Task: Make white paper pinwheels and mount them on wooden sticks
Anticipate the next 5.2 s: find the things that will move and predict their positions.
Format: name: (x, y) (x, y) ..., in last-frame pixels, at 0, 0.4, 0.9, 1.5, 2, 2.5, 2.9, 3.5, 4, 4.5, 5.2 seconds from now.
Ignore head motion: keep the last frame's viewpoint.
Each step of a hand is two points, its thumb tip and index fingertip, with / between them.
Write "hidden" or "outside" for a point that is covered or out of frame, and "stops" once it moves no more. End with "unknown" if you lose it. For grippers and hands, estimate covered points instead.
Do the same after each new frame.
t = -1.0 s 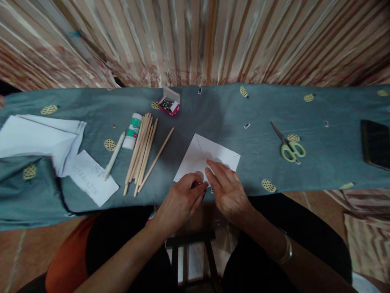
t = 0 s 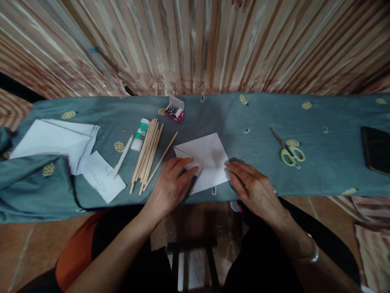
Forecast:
white paper pinwheel: (204, 163) (204, 163) (212, 168) (210, 170) (209, 170) (209, 169) (209, 169) (208, 169) (208, 170) (211, 169) (209, 167)
left hand: (190, 176)/(199, 169) (209, 188)/(213, 184) (204, 198)/(207, 197) (206, 201)/(213, 194) (206, 201)/(212, 193) (206, 201)/(212, 193) (206, 201)/(212, 193) (207, 202)/(212, 195) (207, 201)/(211, 195) (207, 200)/(212, 194) (201, 184)/(207, 176)
right hand: (231, 176)/(223, 166) (229, 178)/(222, 167) (227, 186)/(223, 187) (216, 175)/(215, 177) (214, 175)/(213, 177) (213, 175)/(214, 176) (214, 175)/(214, 175) (214, 178)/(207, 174) (216, 183)/(204, 173) (225, 178)/(210, 169) (231, 172)/(225, 166)

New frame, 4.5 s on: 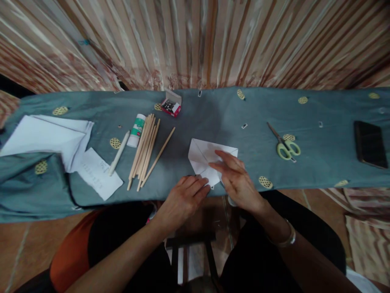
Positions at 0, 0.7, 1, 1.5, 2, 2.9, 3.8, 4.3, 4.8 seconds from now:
left hand: (205, 194)/(210, 188) (199, 179)/(205, 171) (211, 187)/(214, 183) (209, 194)/(212, 189) stops
right hand: (223, 173)/(208, 164) (229, 166)/(222, 161) (231, 166)/(223, 163) (229, 183)/(225, 181) (219, 172)/(218, 175) (216, 170)/(216, 172) (217, 171)/(213, 170) (218, 177)/(207, 171) (223, 174)/(211, 167)

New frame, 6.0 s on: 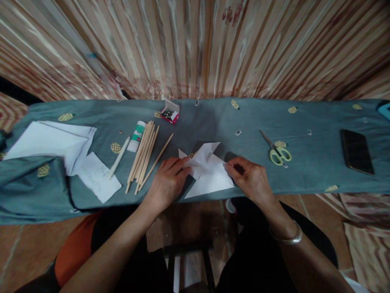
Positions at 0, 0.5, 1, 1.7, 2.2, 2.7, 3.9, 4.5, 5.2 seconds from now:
left hand: (186, 173)/(191, 171) (208, 195)/(211, 190) (206, 196)/(208, 194) (207, 198)/(212, 190) (206, 199)/(211, 191) (206, 199)/(211, 191) (207, 198)/(210, 192) (208, 198)/(211, 187) (208, 198)/(211, 187)
right hand: (228, 165)/(227, 167) (232, 167)/(226, 164) (224, 189)/(221, 188) (213, 178)/(212, 179) (213, 178)/(212, 177) (212, 178)/(211, 178) (213, 181)/(205, 175) (219, 182)/(204, 175) (219, 181)/(206, 174)

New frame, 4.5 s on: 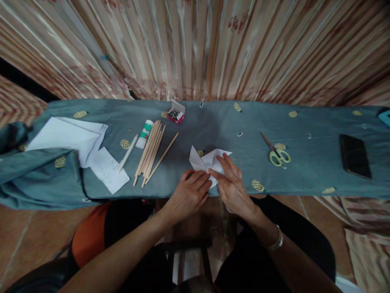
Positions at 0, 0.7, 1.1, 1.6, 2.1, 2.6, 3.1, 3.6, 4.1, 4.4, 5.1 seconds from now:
white paper pinwheel: (210, 168) (209, 168) (208, 168) (208, 169) (204, 165) (202, 165) (195, 163) (193, 163) (184, 159) (171, 157) (121, 136)
left hand: (209, 194)/(213, 183) (209, 193)/(213, 184) (208, 194)/(213, 183) (193, 181)/(192, 164) (188, 163)/(199, 167) (200, 167)/(204, 162) (199, 170)/(196, 162) (196, 168)/(195, 159) (185, 164)/(183, 156) (172, 159)/(170, 151) (121, 140)/(122, 138)
right hand: (220, 179)/(206, 172) (220, 178)/(208, 171) (217, 179)/(206, 172) (215, 181)/(205, 173) (210, 173)/(203, 170) (200, 189)/(202, 166) (198, 193)/(195, 167) (195, 192)/(193, 167) (220, 158)/(215, 143) (207, 152)/(203, 149) (172, 113)/(170, 113)

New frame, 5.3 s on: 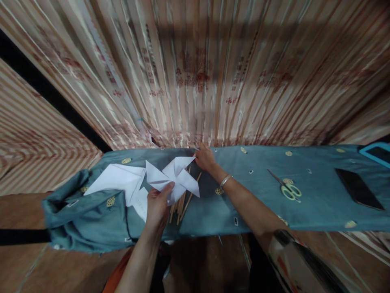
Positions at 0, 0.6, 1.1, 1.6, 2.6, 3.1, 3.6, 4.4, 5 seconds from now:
white paper pinwheel: (174, 179) (173, 179) (176, 179) (202, 182) (230, 191) (229, 192) (229, 193) (227, 194) (226, 192)
left hand: (176, 182)/(171, 180) (175, 181)/(170, 179) (179, 182)/(175, 178) (204, 185)/(199, 179) (233, 196)/(228, 190) (231, 196)/(227, 191) stops
right hand: (197, 157)/(195, 156) (198, 155)/(195, 156) (210, 168)/(209, 173) (224, 199)/(223, 201) (237, 200)/(234, 201) (238, 200)/(235, 201) (237, 200)/(235, 202) (235, 201)/(234, 203) (232, 199)/(232, 201)

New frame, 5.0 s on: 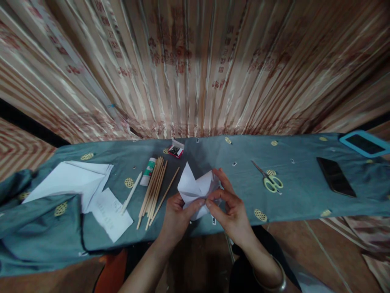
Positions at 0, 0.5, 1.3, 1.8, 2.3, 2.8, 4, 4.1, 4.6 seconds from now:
white paper pinwheel: (199, 193) (201, 194) (205, 197) stops
right hand: (207, 201)/(206, 203) (217, 188)/(212, 177) (207, 202)/(207, 198) stops

